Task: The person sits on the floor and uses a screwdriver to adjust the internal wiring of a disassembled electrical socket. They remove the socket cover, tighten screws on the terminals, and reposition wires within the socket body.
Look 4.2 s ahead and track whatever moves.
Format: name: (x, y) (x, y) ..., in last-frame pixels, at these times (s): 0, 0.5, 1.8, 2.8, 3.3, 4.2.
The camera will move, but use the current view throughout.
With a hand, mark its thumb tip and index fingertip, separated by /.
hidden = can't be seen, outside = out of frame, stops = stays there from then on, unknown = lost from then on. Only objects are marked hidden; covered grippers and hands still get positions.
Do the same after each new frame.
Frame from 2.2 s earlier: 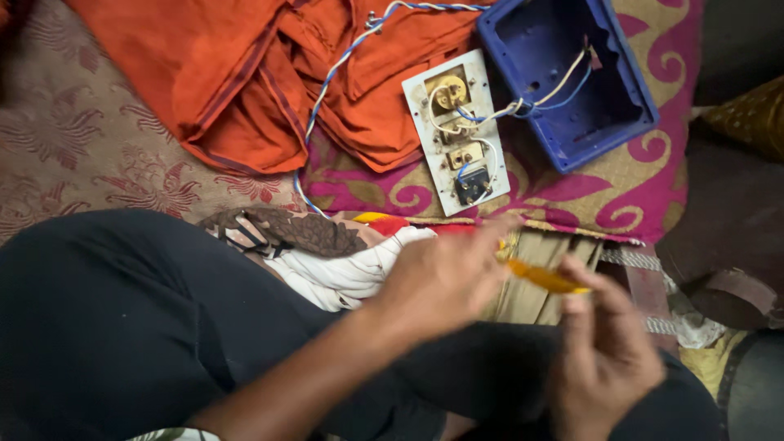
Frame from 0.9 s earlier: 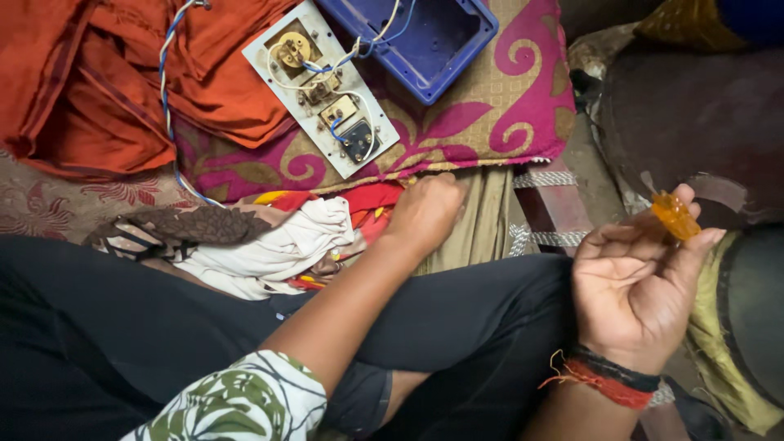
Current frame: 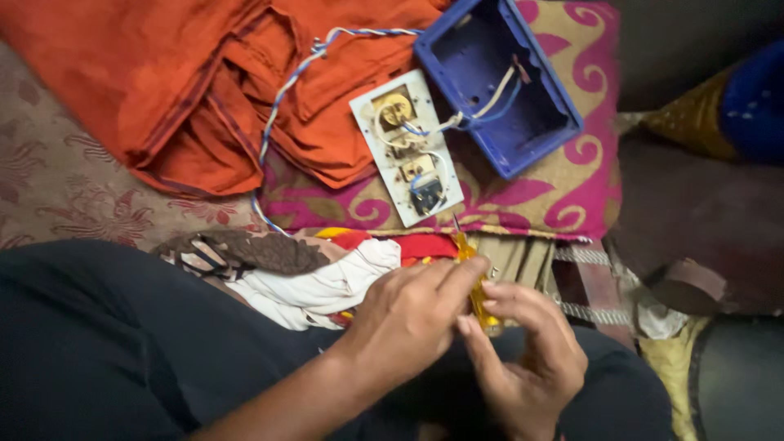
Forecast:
yellow screwdriver: (474, 272) (457, 258) (462, 258) (468, 254) (463, 251) (463, 245)
left hand: (464, 314)/(479, 260) (454, 299)/(461, 249) (458, 287)/(468, 254) (453, 274)/(469, 238) stops
right hand: (464, 316)/(494, 300) (460, 314)/(477, 294) (469, 307)/(487, 291) (487, 294)/(502, 280) (474, 294)/(485, 272) (476, 292)/(480, 275)

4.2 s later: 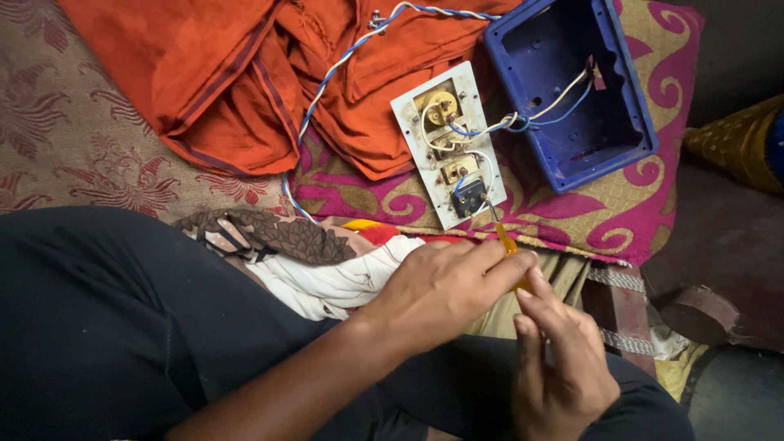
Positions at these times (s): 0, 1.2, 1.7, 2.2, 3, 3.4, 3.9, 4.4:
yellow screwdriver: (513, 257) (515, 252) (511, 258) (511, 258) (540, 267) (546, 263) (558, 261) (599, 156)
white socket plate: (448, 146) (448, 146) (448, 146) (448, 146) (454, 154) (449, 151) (455, 168) (460, 169)
left hand: (499, 283)/(524, 254) (508, 276)/(525, 242) (502, 276)/(522, 243) (503, 274)/(522, 237) (411, 191)/(404, 133) (417, 197)/(404, 148) (428, 210)/(412, 183) (472, 83)/(465, 72)
right hand: (521, 309)/(531, 292) (526, 284)/(549, 276) (523, 296)/(545, 277) (528, 290)/(550, 276) (577, 298)/(594, 284) (587, 294)/(606, 278) (591, 297)/(614, 277) (639, 188)/(676, 159)

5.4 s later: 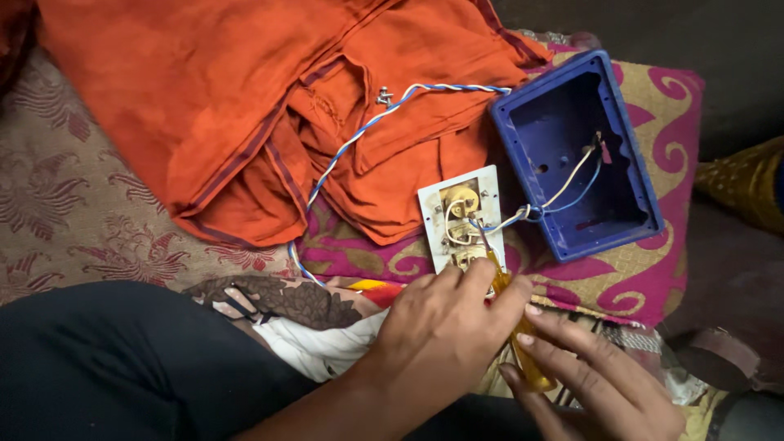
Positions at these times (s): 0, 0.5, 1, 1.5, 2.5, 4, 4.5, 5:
yellow screwdriver: (511, 306) (513, 305) (512, 303) (514, 304) (533, 281) (525, 283) (522, 279) (522, 277)
left hand: (495, 323)/(515, 280) (494, 314)/(511, 285) (495, 308)/(508, 284) (495, 308)/(508, 281) (510, 302)/(529, 246) (500, 303)/(513, 269) stops
right hand: (512, 370)/(528, 332) (514, 367)/(532, 332) (514, 361)/(530, 327) (515, 363)/(530, 327) (546, 298)/(577, 303) (574, 339)/(573, 332) (571, 341)/(572, 334) (563, 335)/(567, 327)

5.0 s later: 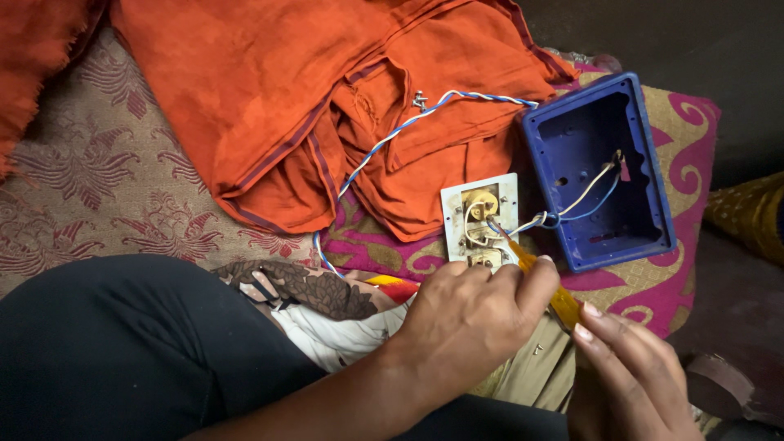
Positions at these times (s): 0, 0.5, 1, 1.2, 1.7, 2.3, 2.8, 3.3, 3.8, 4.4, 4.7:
yellow screwdriver: (544, 277) (555, 267) (569, 239) (578, 240) (584, 250) (580, 250) (575, 253) (546, 275) (544, 279) (541, 274) (550, 265)
left hand: (520, 295)/(536, 264) (485, 240)/(496, 222) (493, 211)/(496, 192) (496, 212)/(499, 193) (481, 214)/(490, 190) (482, 208)/(485, 186) (484, 230)/(500, 205) (498, 295)/(522, 232) (493, 293)/(521, 239) (492, 270)/(515, 223) (527, 304)/(566, 240)
right hand: (578, 336)/(584, 327) (591, 308)/(620, 302) (620, 261)/(658, 264) (631, 262)/(667, 253) (653, 268)/(675, 271) (626, 278)/(657, 274) (620, 282)/(637, 282) (585, 351)/(598, 330) (585, 363)/(595, 340) (566, 336)/(591, 314) (574, 300)/(613, 284)

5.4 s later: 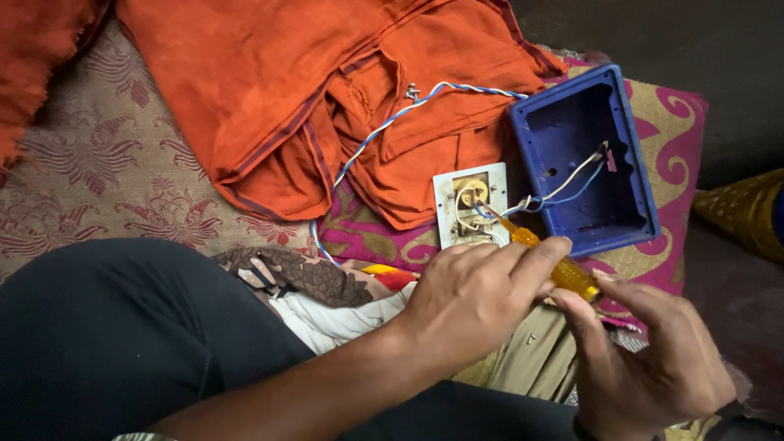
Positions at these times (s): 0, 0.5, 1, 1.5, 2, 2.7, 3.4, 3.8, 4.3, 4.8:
left hand: (551, 283)/(558, 236) (528, 281)/(553, 244) (528, 282)/(550, 255) (524, 277)/(538, 263) (525, 276)/(528, 273) (527, 279)/(531, 271) (527, 278)/(527, 272) (527, 286)/(568, 229) (539, 288)/(569, 230) (539, 286)/(567, 231)
right hand: (554, 291)/(608, 281) (571, 309)/(599, 277) (567, 320)/(594, 290) (570, 320)/(589, 288) (569, 317)/(578, 291) (573, 321)/(576, 294) (562, 309)/(570, 290) (573, 290)/(596, 266) (567, 285)/(603, 271) (567, 289)/(604, 275)

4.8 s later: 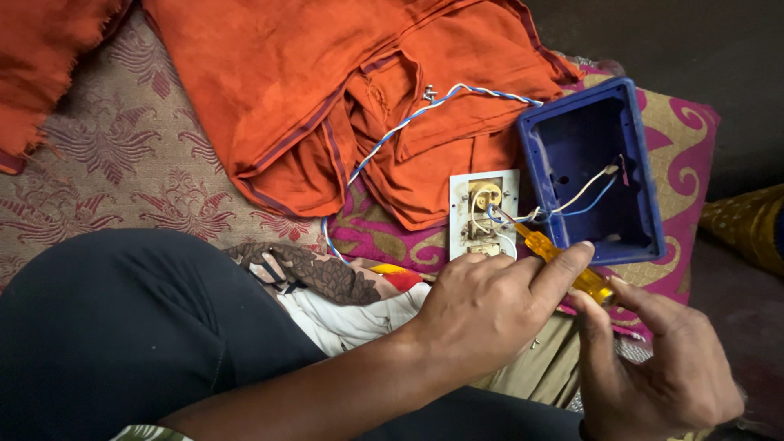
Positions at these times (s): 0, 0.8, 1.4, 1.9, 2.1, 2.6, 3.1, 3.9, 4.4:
yellow screwdriver: (555, 256) (553, 257) (556, 264) (553, 267) (554, 264) (551, 268) (551, 267) (555, 269) (550, 274)
left hand: (551, 293)/(582, 240) (536, 280)/(565, 239) (538, 284)/(568, 244) (537, 283)/(560, 248) (540, 285)/(561, 248) (535, 285)/(562, 248) (536, 286)/(563, 249) (546, 291)/(568, 257) (553, 299)/(562, 268)
right hand: (579, 297)/(618, 285) (581, 303)/(602, 272) (583, 315)/(619, 286) (575, 322)/(616, 285) (586, 310)/(615, 297) (580, 324)/(603, 292) (581, 327)/(600, 296) (588, 325)/(615, 294) (582, 331)/(610, 301)

